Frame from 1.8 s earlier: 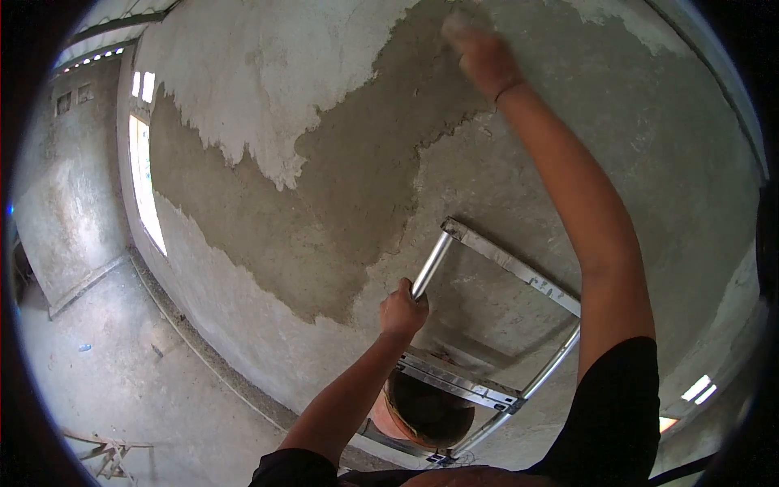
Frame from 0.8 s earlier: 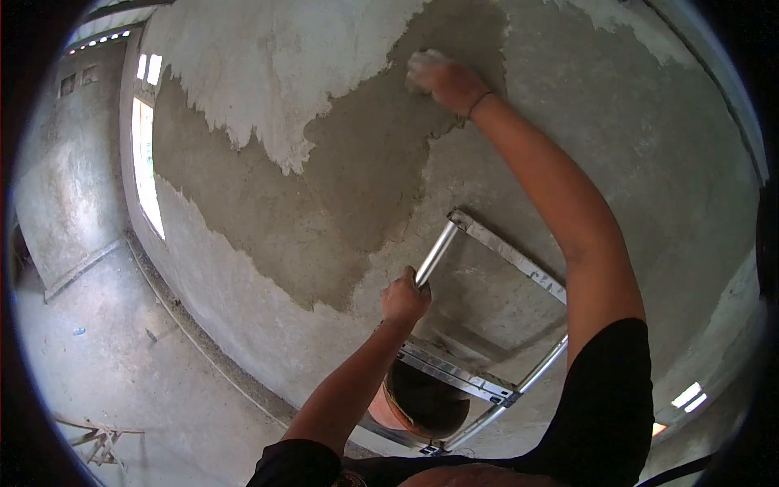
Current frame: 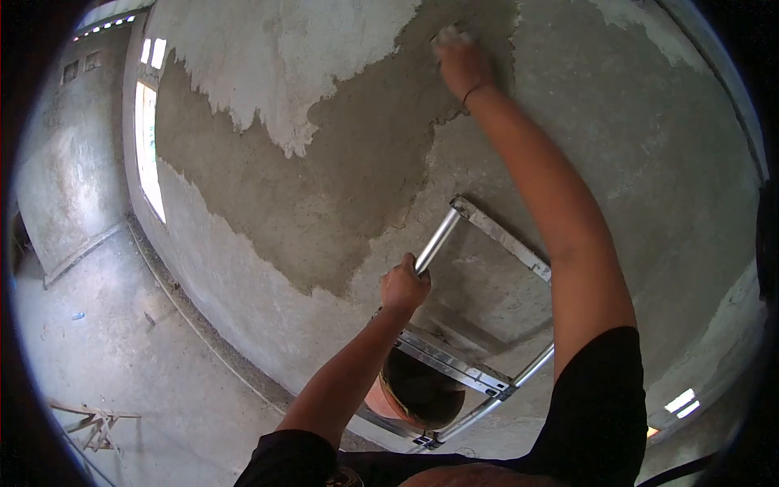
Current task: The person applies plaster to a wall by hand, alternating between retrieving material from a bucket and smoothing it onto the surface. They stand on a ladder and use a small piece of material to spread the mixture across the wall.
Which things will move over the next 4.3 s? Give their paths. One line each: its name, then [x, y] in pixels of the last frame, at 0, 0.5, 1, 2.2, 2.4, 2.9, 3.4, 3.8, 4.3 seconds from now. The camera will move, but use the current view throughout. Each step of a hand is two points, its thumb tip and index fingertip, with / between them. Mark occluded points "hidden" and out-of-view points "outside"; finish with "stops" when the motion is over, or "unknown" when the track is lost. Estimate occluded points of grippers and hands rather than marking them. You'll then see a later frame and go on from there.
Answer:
small plaster-covered spreading pad: [448, 38] [461, 48] [475, 27] [443, 122] [494, 89] [478, 102] [488, 68] [510, 12] outside
right hand: [446, 49]/[437, 37] [451, 66]/[447, 56] [480, 39]/[461, 16] [444, 144]/[430, 129] [486, 104]/[480, 86] [476, 120]/[467, 102] [480, 83]/[473, 73] [493, 16]/[491, 7] outside

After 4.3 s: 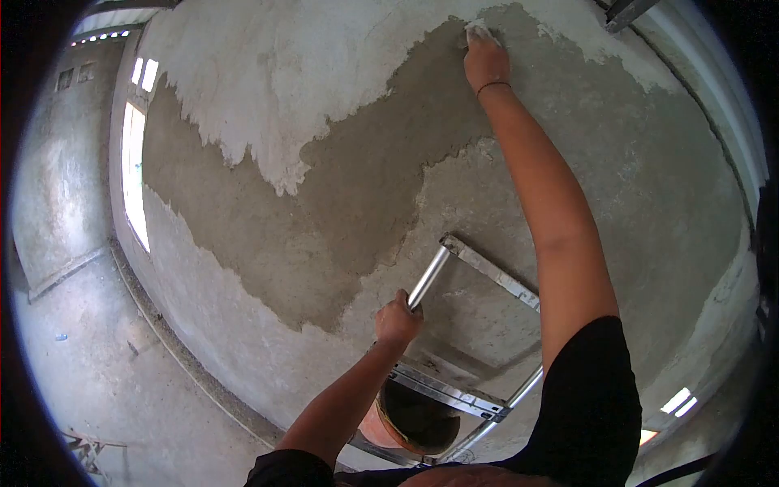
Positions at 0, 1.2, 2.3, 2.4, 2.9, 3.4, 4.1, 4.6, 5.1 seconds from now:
small plaster-covered spreading pad: [480, 33] [430, 54] [459, 416] [458, 431] [447, 442] [447, 435] [424, 420] [417, 409] [411, 403]
right hand: [468, 41]/[461, 28] [422, 65]/[414, 54] [470, 411]/[460, 403] [470, 425]/[458, 418] [458, 438]/[445, 432] [451, 437]/[441, 426] [428, 419]/[420, 410] [420, 412]/[413, 403] [409, 414]/[411, 403]

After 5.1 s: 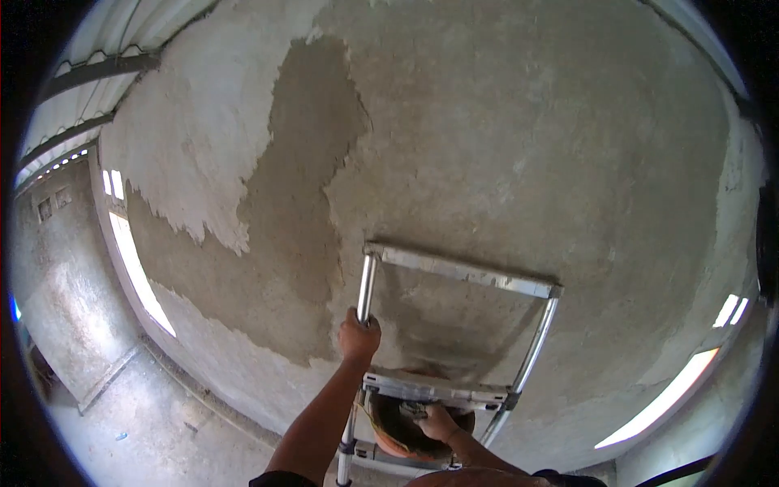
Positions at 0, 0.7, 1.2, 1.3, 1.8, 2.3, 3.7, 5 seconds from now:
small plaster-covered spreading pad: [414, 410] hidden hidden hidden hidden hidden [419, 37] [314, 59]
right hand: [413, 421]/[415, 410] [417, 431]/[415, 423] [397, 401]/[397, 394] [399, 400]/[399, 393] [394, 407]/[393, 402] [390, 424]/[383, 419] [421, 42]/[417, 22] [314, 62]/[307, 59]

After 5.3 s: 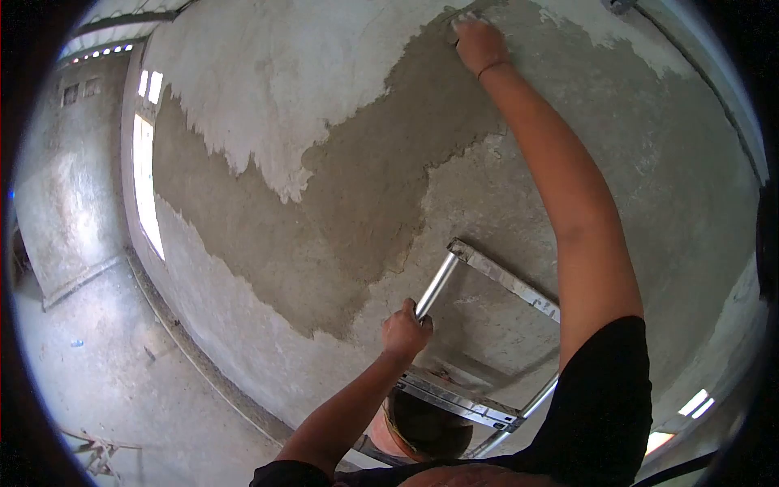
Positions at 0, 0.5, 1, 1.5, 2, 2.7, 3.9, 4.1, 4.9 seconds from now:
small plaster-covered spreading pad: [466, 24] [450, 24] [464, 37] [473, 37] [426, 47] [466, 21] [477, 33] [494, 6] [411, 68]
right hand: [470, 42]/[460, 29] [451, 36]/[441, 27] [465, 40]/[459, 33] [466, 43]/[463, 31] [421, 51]/[415, 42] [469, 26]/[462, 18] [479, 37]/[478, 33] [487, 15]/[484, 10] [417, 73]/[406, 63]

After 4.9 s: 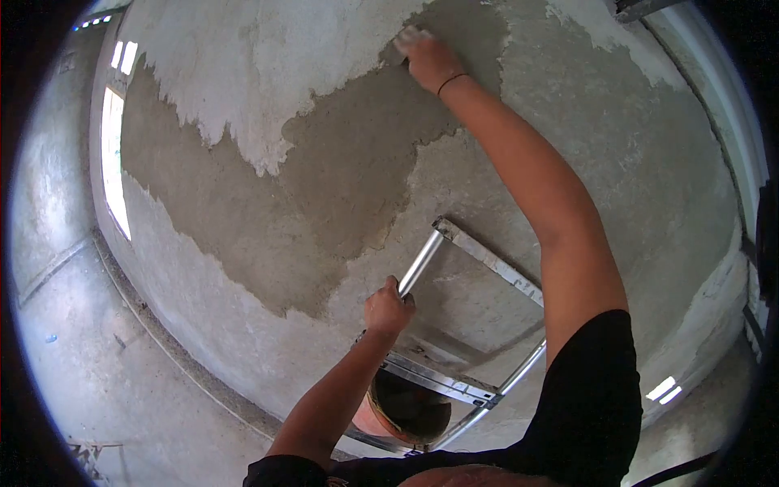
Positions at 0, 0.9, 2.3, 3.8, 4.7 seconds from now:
small plaster-covered spreading pad: [408, 44] [483, 41] [389, 168] [419, 413] hidden
left hand: [408, 298]/[394, 289] [406, 296]/[394, 289] [407, 297]/[394, 287] [395, 285]/[384, 272] [395, 285]/[387, 282]
right hand: [414, 50]/[403, 39] [483, 55]/[473, 34] [399, 171]/[381, 162] [420, 421]/[421, 419] [365, 382]/[364, 374]

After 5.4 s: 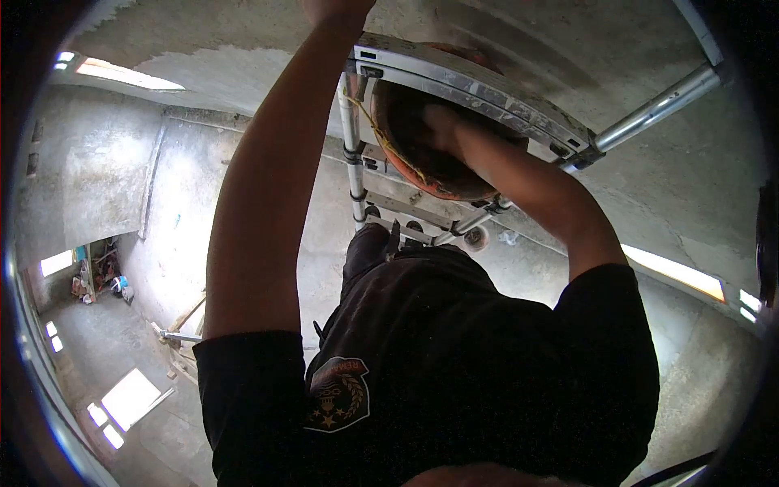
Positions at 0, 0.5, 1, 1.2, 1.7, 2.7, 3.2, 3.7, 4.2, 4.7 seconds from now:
right hand: [410, 104]/[398, 101] [461, 154]/[433, 139] unknown

